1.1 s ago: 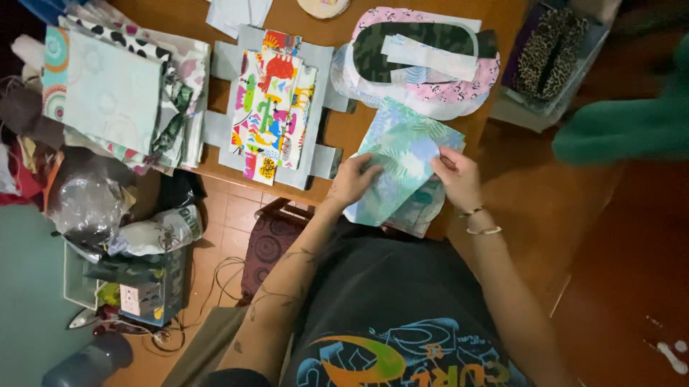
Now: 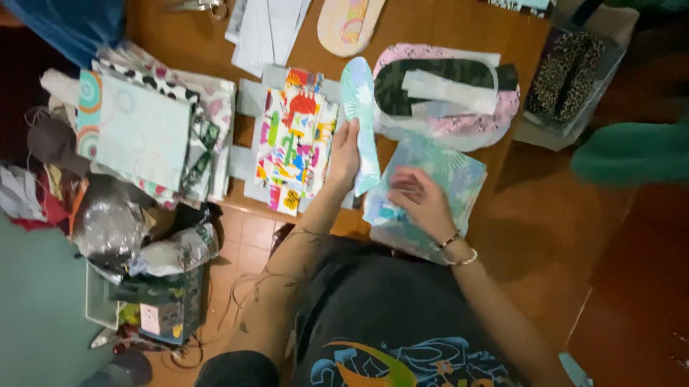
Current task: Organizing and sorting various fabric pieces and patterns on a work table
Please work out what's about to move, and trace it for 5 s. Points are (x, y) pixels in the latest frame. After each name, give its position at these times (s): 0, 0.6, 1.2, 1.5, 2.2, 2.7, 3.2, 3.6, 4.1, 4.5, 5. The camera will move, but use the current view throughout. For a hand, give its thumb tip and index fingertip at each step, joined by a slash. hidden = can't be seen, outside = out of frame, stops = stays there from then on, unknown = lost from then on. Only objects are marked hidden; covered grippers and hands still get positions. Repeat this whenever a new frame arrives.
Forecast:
oval leaf-print fabric piece: (361, 120) (363, 4) (355, 5) (350, 9) stops
narrow blue-green fabric strip: hidden hidden (390, 194) (418, 208) (363, 22) outside (353, 2) stops
square leaf-print fabric piece: (433, 188) (433, 188) (433, 188) (433, 188) (433, 188) (433, 188) (433, 188) (433, 188) (433, 188) (433, 188) (409, 184)
left hand: (355, 122)/(361, 124) outside (357, 41)/(352, 31) (395, 214)/(404, 197) (345, 55)/(346, 58) (340, 22)/(325, 29) (362, 152)/(353, 151) (409, 228)/(416, 206) (417, 247)/(422, 216) (413, 228)/(414, 217) (425, 203)/(424, 201)
right hand: (386, 194)/(396, 171) (349, 47)/(348, 58) (403, 79)/(407, 85) (425, 229)/(433, 197) outside outside (525, 122)/(529, 97) (549, 186)/(537, 167) (494, 221)/(484, 210) (457, 226)/(461, 218) (418, 217)/(419, 209)

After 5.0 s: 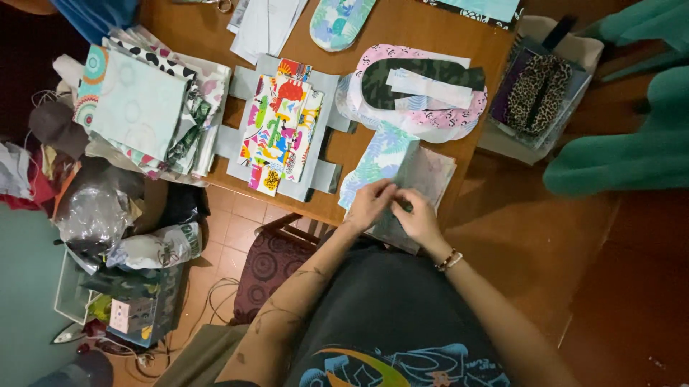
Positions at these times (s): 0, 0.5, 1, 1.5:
square leaf-print fabric piece: (385, 172) (399, 180) (397, 171) outside
left hand: (397, 186)/(397, 186) (403, 205)/(404, 193) (369, 166)/(364, 163) (385, 131)/(384, 125)
right hand: (391, 202)/(393, 195) (412, 188)/(418, 182) (403, 182)/(412, 170) outside

